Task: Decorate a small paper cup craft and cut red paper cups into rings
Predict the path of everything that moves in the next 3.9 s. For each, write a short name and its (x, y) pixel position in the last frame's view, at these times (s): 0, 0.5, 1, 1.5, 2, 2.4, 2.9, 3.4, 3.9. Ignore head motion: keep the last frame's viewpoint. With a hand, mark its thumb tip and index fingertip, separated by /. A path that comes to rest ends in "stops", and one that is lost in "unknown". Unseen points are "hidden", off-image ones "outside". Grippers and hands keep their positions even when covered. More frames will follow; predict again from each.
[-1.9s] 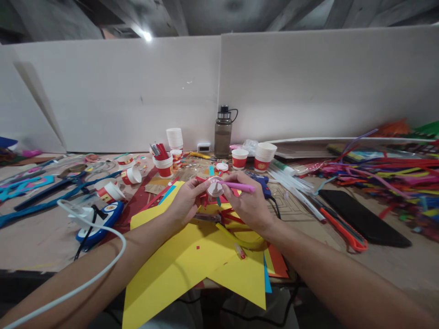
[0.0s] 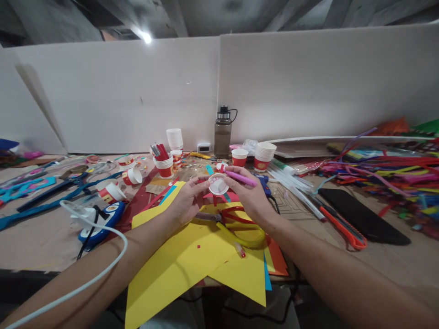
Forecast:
pink marker pen: (239, 177) (253, 180) (238, 189) (237, 189) (237, 189) (238, 189) (238, 189) (241, 188) (242, 187)
right hand: (227, 178)/(225, 170) (234, 174)/(233, 170) (220, 185)/(223, 183) (219, 185)/(222, 184) (220, 186)/(222, 185) (221, 186)/(222, 184) (221, 184)/(223, 184) (223, 183)/(225, 182) (226, 181)/(224, 180)

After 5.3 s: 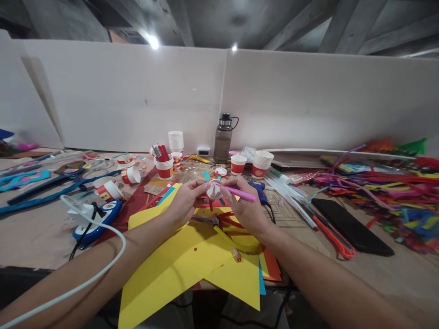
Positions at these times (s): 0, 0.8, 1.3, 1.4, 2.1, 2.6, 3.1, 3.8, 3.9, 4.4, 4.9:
pink marker pen: (237, 192) (237, 192) (236, 192) (236, 192) (236, 193) (237, 192) (237, 192) (239, 192) (240, 192) (245, 183) (239, 185)
right hand: (222, 188)/(223, 188) (221, 189)/(222, 188) (221, 189)/(222, 189) (221, 189)/(221, 188) (221, 189)/(221, 190) (222, 188)/(223, 190) (223, 189)/(224, 190) (224, 187)/(226, 188) (224, 186)/(225, 188) (233, 176)/(231, 174) (226, 182)/(224, 179)

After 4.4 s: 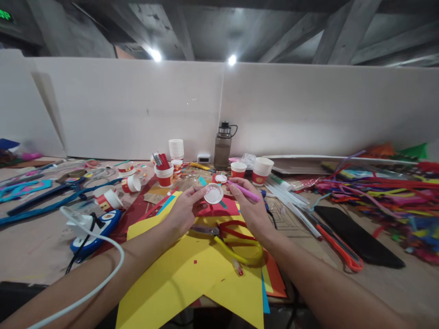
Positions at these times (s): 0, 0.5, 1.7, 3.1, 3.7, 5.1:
pink marker pen: (244, 191) (239, 193) (238, 202) (235, 202) (237, 203) (237, 205)
right hand: (233, 185)/(230, 182) (225, 190)/(223, 187) (222, 196)/(220, 194) (220, 196)/(219, 197) (220, 196)/(220, 197) (221, 197)/(221, 201)

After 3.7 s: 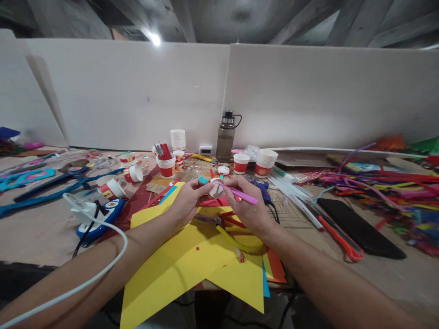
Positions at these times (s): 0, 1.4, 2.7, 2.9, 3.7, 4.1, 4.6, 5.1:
pink marker pen: (240, 194) (241, 195) (241, 195) (242, 195) (244, 193) (257, 188) (245, 180) (248, 185)
right hand: (224, 187)/(223, 188) (224, 188)/(224, 191) (224, 187)/(224, 191) (225, 187)/(225, 191) (228, 185)/(227, 188) (240, 177)/(237, 171) (234, 176)/(232, 174) (228, 184)/(229, 176)

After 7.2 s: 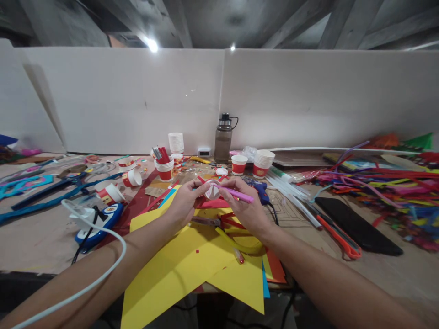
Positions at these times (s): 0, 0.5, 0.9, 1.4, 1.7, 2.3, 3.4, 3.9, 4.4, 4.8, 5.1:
pink marker pen: (235, 193) (235, 193) (235, 193) (236, 194) (236, 194) (237, 194) (238, 195) (240, 193) (248, 182) (242, 185) (240, 186)
right hand: (221, 189)/(220, 189) (220, 190)/(219, 189) (220, 190)/(220, 190) (221, 190)/(220, 191) (220, 190)/(221, 192) (221, 190)/(222, 192) (222, 190)/(222, 192) (224, 187)/(225, 189) (238, 174)/(234, 173) (226, 185)/(225, 180) (224, 186)/(225, 182)

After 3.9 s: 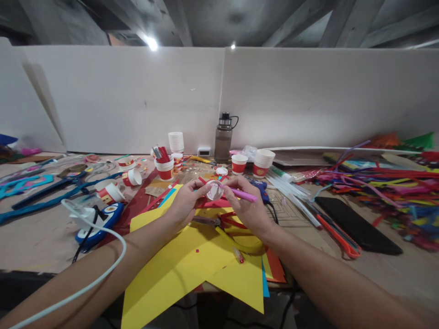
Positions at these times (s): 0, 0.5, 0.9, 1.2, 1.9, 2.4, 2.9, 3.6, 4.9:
pink marker pen: (240, 193) (249, 183) (242, 186) (240, 186) (241, 193) stops
right hand: (224, 188)/(225, 189) (238, 175)/(235, 173) (226, 185)/(225, 180) (224, 186)/(225, 183) (224, 187)/(224, 186) (221, 190)/(221, 189) (221, 189)/(221, 190) (222, 188)/(223, 190) (225, 187)/(226, 188)

